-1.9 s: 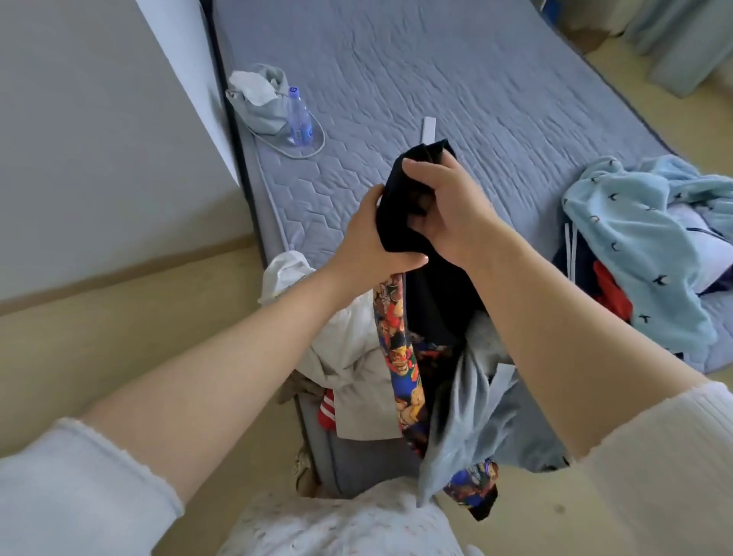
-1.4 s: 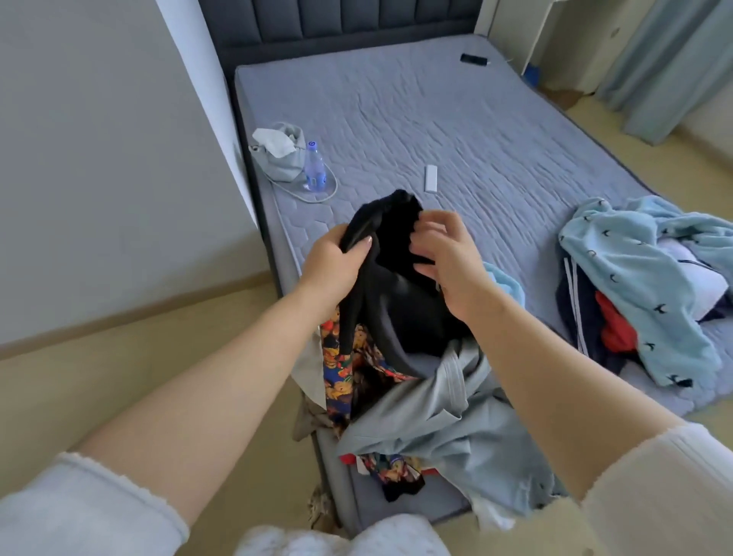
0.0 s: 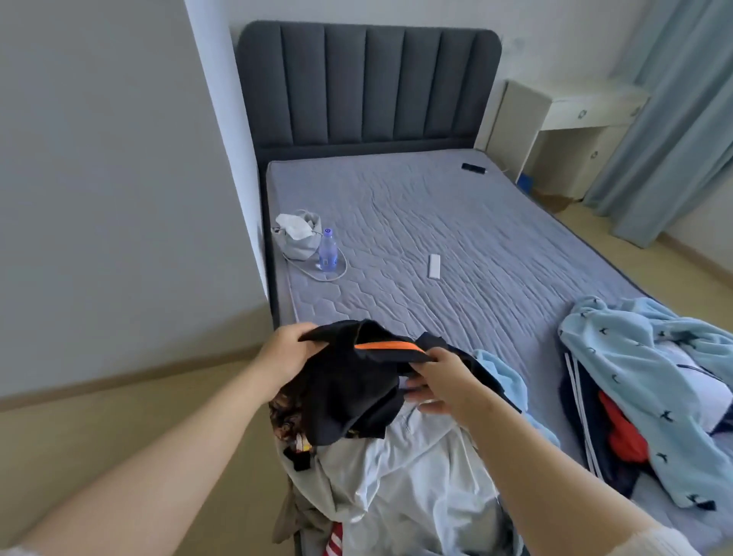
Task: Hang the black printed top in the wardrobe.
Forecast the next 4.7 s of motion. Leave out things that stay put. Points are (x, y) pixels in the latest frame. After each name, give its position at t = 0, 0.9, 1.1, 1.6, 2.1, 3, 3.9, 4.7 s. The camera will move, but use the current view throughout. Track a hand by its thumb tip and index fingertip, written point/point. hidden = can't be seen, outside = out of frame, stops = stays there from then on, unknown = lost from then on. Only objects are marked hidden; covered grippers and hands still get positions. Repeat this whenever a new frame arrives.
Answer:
black top with colorful printed sleeve: (349, 384) (331, 420) (376, 427) (444, 448) (434, 399) (403, 431) outside hidden
left hand: (329, 341)/(336, 347) (382, 291)/(389, 273) (450, 329)/(463, 303) (477, 372)/(532, 364) (434, 266)/(441, 259) (327, 374)/(329, 368) unknown
right hand: (410, 361)/(410, 366) (386, 356)/(403, 348) (440, 371)/(454, 363) (518, 391)/(526, 381) (511, 363)/(525, 312) (491, 340)/(466, 318) outside unknown

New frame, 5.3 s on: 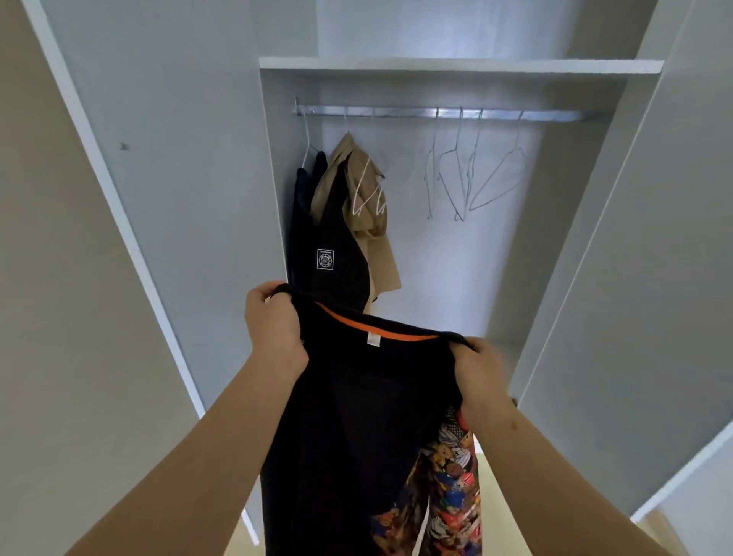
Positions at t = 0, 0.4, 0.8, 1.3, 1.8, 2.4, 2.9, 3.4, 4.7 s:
black top with colorful printed sleeve: (361, 436) (351, 288) (329, 255) (333, 232) (337, 233) (345, 250) (375, 293) (451, 430) (433, 397)
white wire hanger: (365, 187) (365, 187) (365, 187) (367, 176) (382, 168) (384, 188) (398, 217) (527, 354) (663, 395)
left hand: (289, 305)/(287, 280) (329, 208)/(329, 197) (321, 194)/(319, 185) (324, 183)/(324, 173) (329, 189)/(333, 179) (346, 194)/(352, 181) (387, 207)/(392, 172) (479, 315)/(509, 309) (470, 262)/(475, 265)
right hand: (447, 346)/(441, 337) (416, 261)/(410, 250) (381, 207)/(373, 198) (357, 179)/(368, 183) (377, 174)/(370, 174) (385, 204)/(378, 205) (421, 261)/(428, 271) (523, 386)/(533, 390) (703, 395)/(732, 453)

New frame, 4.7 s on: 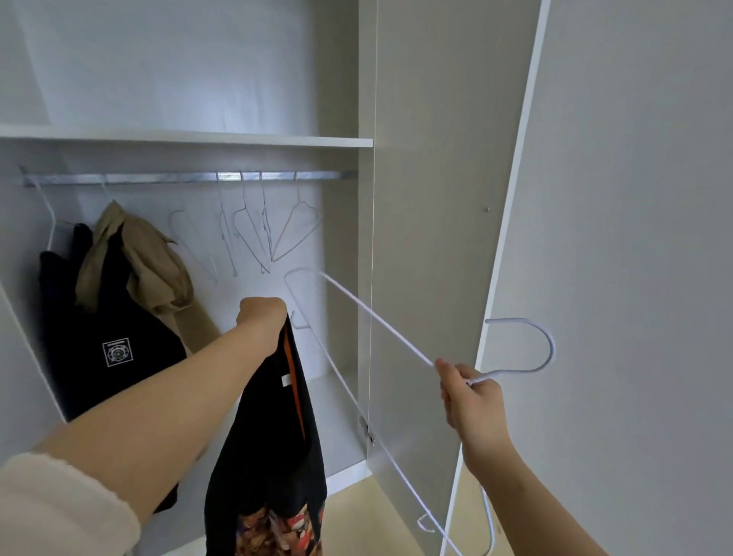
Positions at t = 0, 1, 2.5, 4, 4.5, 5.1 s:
black top with colorful printed sleeve: (269, 459) (340, 447) (253, 449) (300, 447) (305, 458) (298, 458)
white wire hanger: (424, 373) (427, 362) (286, 304) (355, 329) (344, 317) (338, 306)
left hand: (271, 313)/(276, 315) (388, 351)/(391, 347) (213, 315)/(219, 308) (277, 350)/(278, 351) (292, 334)/(262, 352) (286, 316)/(280, 331)
right hand: (437, 364)/(455, 396) (413, 366)/(421, 385) (395, 379)/(396, 371) (388, 353)/(384, 345) (391, 349)/(392, 340) (368, 315)/(397, 346)

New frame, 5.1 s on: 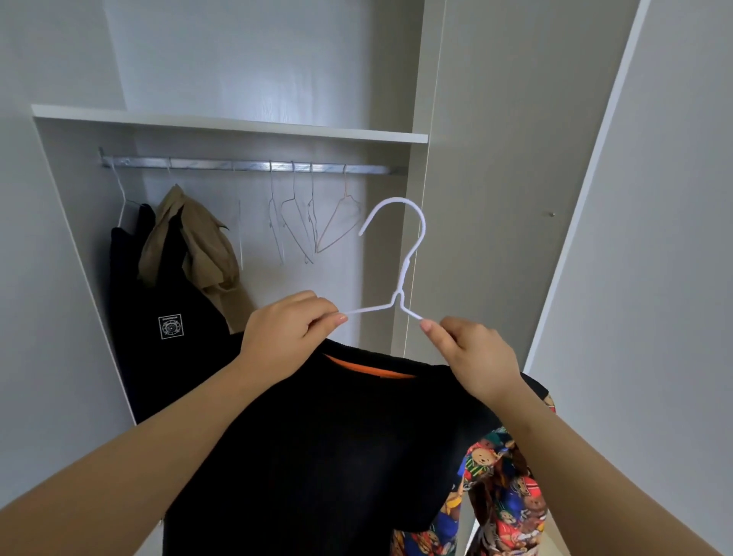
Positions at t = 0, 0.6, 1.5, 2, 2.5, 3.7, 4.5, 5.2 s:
black top with colorful printed sleeve: (344, 453) (332, 437) (259, 330) (261, 287) (255, 297) (246, 328) (237, 330) (237, 330)
white wire hanger: (396, 305) (326, 321) (238, 235) (243, 196) (231, 204) (229, 225) stops
left hand: (341, 310)/(333, 323) (261, 312)/(266, 308) (178, 224)/(182, 226) (196, 207)/(200, 206) (189, 221)/(190, 212) (173, 238)/(178, 229) (265, 430)/(273, 423) outside
right hand: (423, 317)/(451, 351) (343, 345)/(343, 354) (218, 242)/(214, 238) (234, 199)/(231, 195) (228, 211)/(224, 210) (209, 240)/(210, 233) (308, 451)/(300, 446) outside

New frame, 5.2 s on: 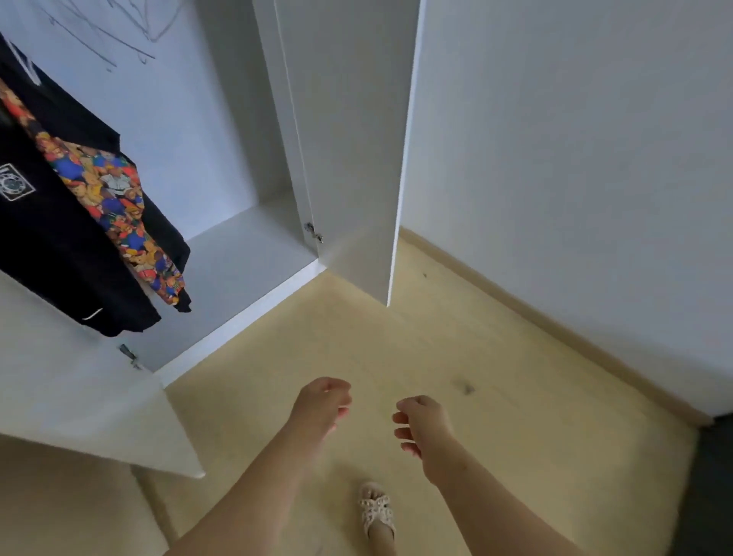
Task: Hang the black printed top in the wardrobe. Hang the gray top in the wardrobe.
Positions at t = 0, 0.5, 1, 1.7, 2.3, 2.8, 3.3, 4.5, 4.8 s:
left hand: (345, 394)/(351, 389) (650, 547)/(667, 555) outside outside outside outside outside outside outside
right hand: (400, 408)/(397, 409) outside outside outside outside outside unknown

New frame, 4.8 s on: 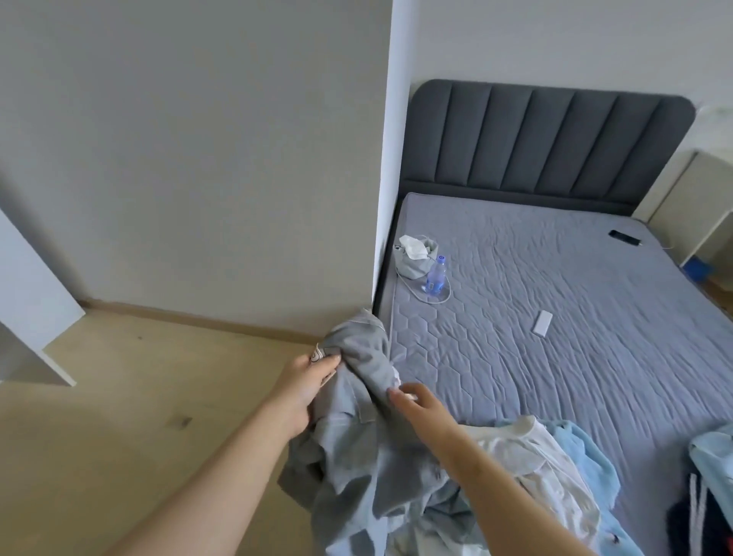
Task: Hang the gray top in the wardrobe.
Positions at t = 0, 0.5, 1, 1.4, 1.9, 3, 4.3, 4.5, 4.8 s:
gray collared shirt: (361, 441) (378, 434) (355, 424) (333, 412) (334, 404) (353, 437) outside outside outside
left hand: (342, 357)/(347, 355) (334, 348)/(325, 340) (323, 347)/(331, 338) (312, 301)/(323, 311) (302, 291)/(326, 290) (324, 347)/(321, 351) outside outside outside
right hand: (386, 389)/(389, 391) (418, 373)/(416, 367) (401, 332)/(392, 331) (366, 380)/(359, 370) (368, 373)/(364, 384) (385, 331)/(375, 294) outside outside outside

